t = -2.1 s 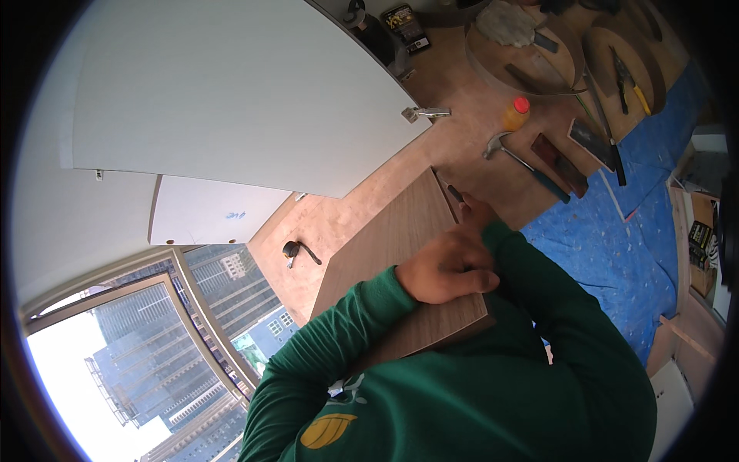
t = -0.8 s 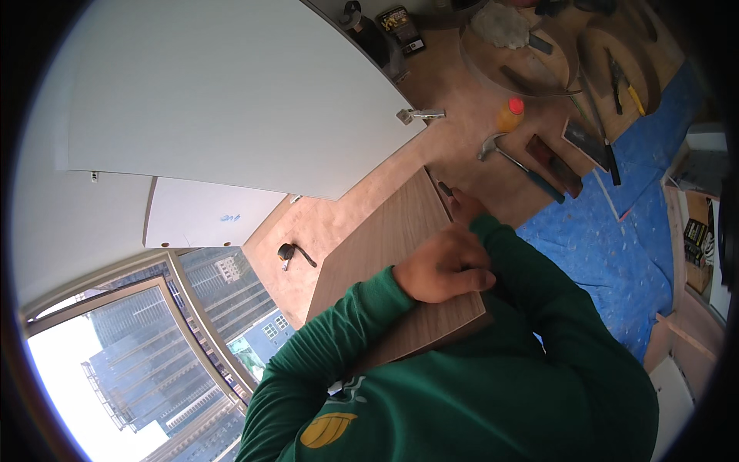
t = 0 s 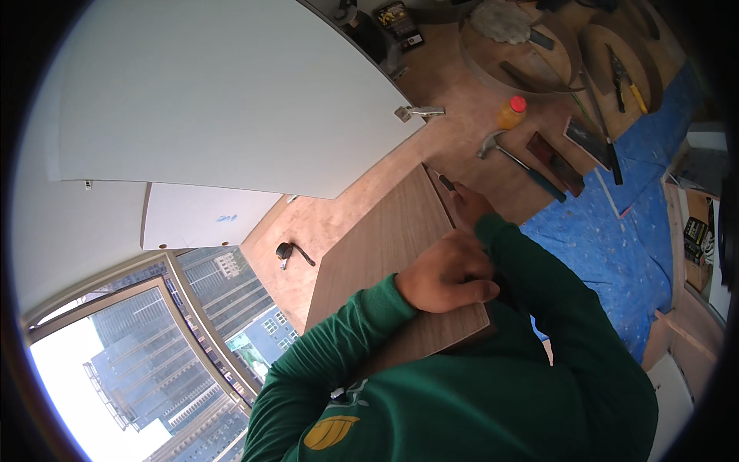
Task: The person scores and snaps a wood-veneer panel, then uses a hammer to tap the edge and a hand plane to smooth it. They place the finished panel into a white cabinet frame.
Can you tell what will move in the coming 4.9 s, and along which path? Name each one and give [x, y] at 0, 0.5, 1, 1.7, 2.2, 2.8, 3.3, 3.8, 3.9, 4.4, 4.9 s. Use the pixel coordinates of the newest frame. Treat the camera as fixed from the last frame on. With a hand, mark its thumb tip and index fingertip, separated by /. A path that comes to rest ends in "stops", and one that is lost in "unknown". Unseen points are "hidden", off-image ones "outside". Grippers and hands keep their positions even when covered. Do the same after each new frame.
black and orange utility knife: [451, 188] [448, 191] [466, 196] [454, 155] [462, 159] [462, 159] [462, 159] [452, 156] [452, 157] [476, 179] [479, 192]
left hand: [489, 292]/[472, 291] [488, 293]/[471, 291] [491, 291]/[474, 292] [482, 285]/[467, 284] [480, 283]/[465, 281] [480, 283]/[468, 283] [487, 280]/[469, 279] [480, 256]/[480, 261] [467, 232]/[476, 237] [439, 182]/[440, 172] [436, 183]/[441, 192]
right hand: [452, 192]/[452, 188] [448, 195]/[448, 190] [468, 205]/[470, 194] [446, 177]/[446, 158] [432, 172]/[433, 171] [460, 204]/[461, 205] [524, 220]/[523, 213] [457, 167]/[460, 148] [458, 169]/[460, 157] [480, 177]/[469, 180] [488, 199]/[478, 195]

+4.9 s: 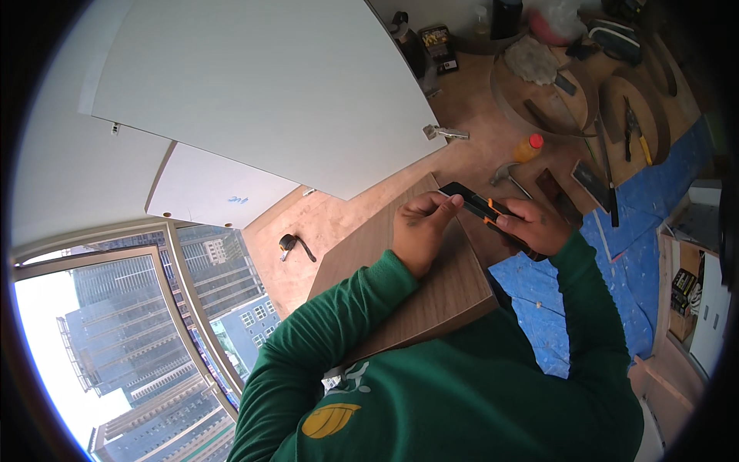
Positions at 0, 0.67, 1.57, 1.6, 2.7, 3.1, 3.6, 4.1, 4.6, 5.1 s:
wood-veneer panel: [397, 266] [400, 265] [393, 263] [392, 264] [402, 259] [403, 256] [402, 255] [404, 251] [412, 248] [403, 245]
black and orange utility knife: [492, 213] [502, 224] [513, 226] [512, 226] [512, 235] [515, 234] [514, 235] [516, 233] [566, 178] [551, 157]
left hand: [457, 198]/[459, 207] [448, 196]/[454, 203] [479, 320]/[501, 263] [477, 321]/[498, 261] [461, 313]/[474, 272] [462, 313]/[475, 273] [461, 313]/[473, 272] [461, 312]/[473, 272] [456, 312]/[470, 272] [443, 299]/[464, 259]
right hand: [498, 221]/[489, 216] [508, 227]/[503, 233] [512, 230]/[509, 226] [511, 230]/[508, 228] [511, 260]/[504, 213] [508, 250]/[506, 215] [511, 255]/[507, 216] [509, 250]/[507, 214] [562, 196]/[567, 175] [556, 168]/[552, 152]

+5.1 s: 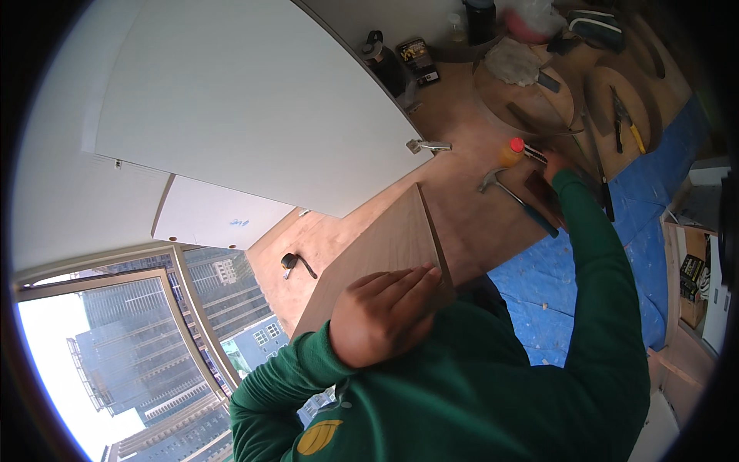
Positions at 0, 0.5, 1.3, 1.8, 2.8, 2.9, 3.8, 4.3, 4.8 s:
wood-veneer panel: [379, 260] [358, 248] [286, 301] [293, 293] [328, 317] [344, 307] [399, 306] [422, 296] [422, 286]
black and orange utility knife: [540, 157] [537, 156] [564, 172] stops
left hand: [421, 309]/[436, 270] [376, 263]/[355, 236] [371, 245]/[348, 231] [366, 245]/[350, 228] [440, 301]/[433, 274] [446, 315]/[440, 283] [342, 335]/[355, 328] [375, 331]/[380, 328] [383, 324]/[385, 325]
right hand: [548, 168]/[543, 152] [539, 164]/[536, 147] [526, 197]/[526, 190] [395, 209]/[394, 215] [447, 194]/[436, 215] [449, 215]/[437, 225] [503, 265]/[506, 246] [500, 281]/[521, 262] [498, 285]/[510, 274]

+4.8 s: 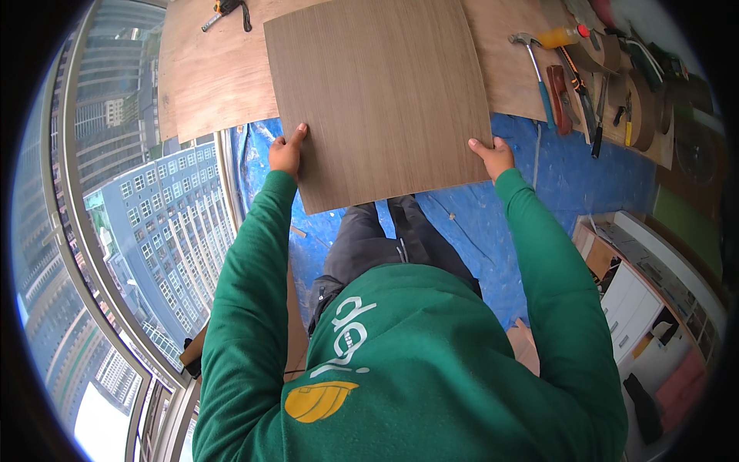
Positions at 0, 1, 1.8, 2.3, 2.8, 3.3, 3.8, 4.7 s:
wood-veneer panel: [381, 95] [380, 101] [383, 96] [407, 106] [413, 103] [351, 84] [364, 82] [369, 84]
left hand: [303, 126]/[298, 135] [302, 127]/[301, 134] [295, 105]/[301, 113] [316, 100]/[330, 107] [300, 106]/[317, 87] [318, 182]/[309, 140] [355, 171]/[353, 142] [368, 157]/[379, 159]
right hand: [470, 139]/[480, 140] [453, 188]/[493, 156] [459, 167]/[447, 171] [522, 172]/[504, 161] [522, 155]/[510, 141] [475, 78]/[458, 82] [473, 73]/[460, 77] [478, 132]/[458, 134]

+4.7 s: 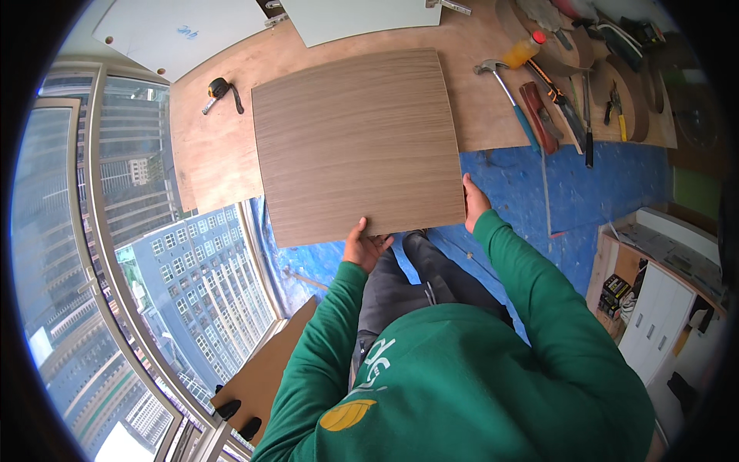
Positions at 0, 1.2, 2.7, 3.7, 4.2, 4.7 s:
claw hammer with teal handle: [513, 102] [507, 95] [470, 92] [475, 101] stops
left hand: [363, 217]/[377, 215] [386, 88]/[370, 65] [387, 93]/[371, 69] unknown
right hand: [465, 172]/[449, 178] [508, 105]/[515, 97] [465, 74]/[460, 78] [466, 73]/[460, 80] [465, 73]/[459, 81] [465, 65]/[458, 73]

